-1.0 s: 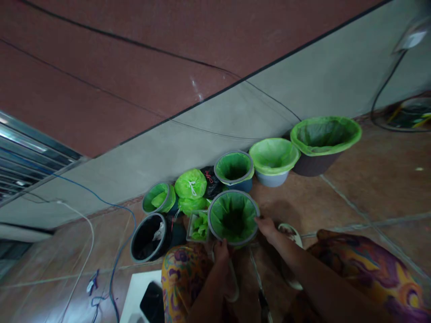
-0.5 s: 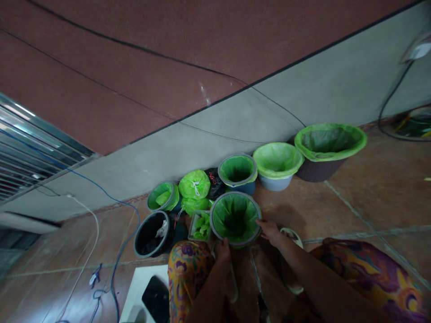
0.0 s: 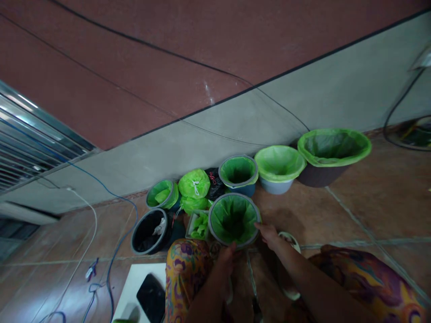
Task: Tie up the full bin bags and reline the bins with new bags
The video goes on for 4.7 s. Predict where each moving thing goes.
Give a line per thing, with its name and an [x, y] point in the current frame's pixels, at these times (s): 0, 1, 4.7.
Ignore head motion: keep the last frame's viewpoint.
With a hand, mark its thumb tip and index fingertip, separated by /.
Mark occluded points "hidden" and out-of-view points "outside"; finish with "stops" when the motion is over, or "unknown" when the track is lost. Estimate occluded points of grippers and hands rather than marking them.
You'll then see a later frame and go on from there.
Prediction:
right hand: [255, 225]/[255, 227] [254, 227]/[257, 225] [264, 222]/[265, 223]

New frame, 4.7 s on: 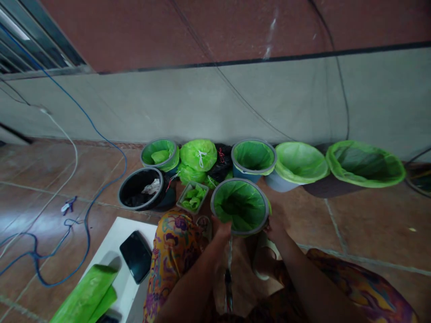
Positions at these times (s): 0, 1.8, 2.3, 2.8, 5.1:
right hand: [264, 214]/[265, 215] [261, 206]/[260, 210] unknown

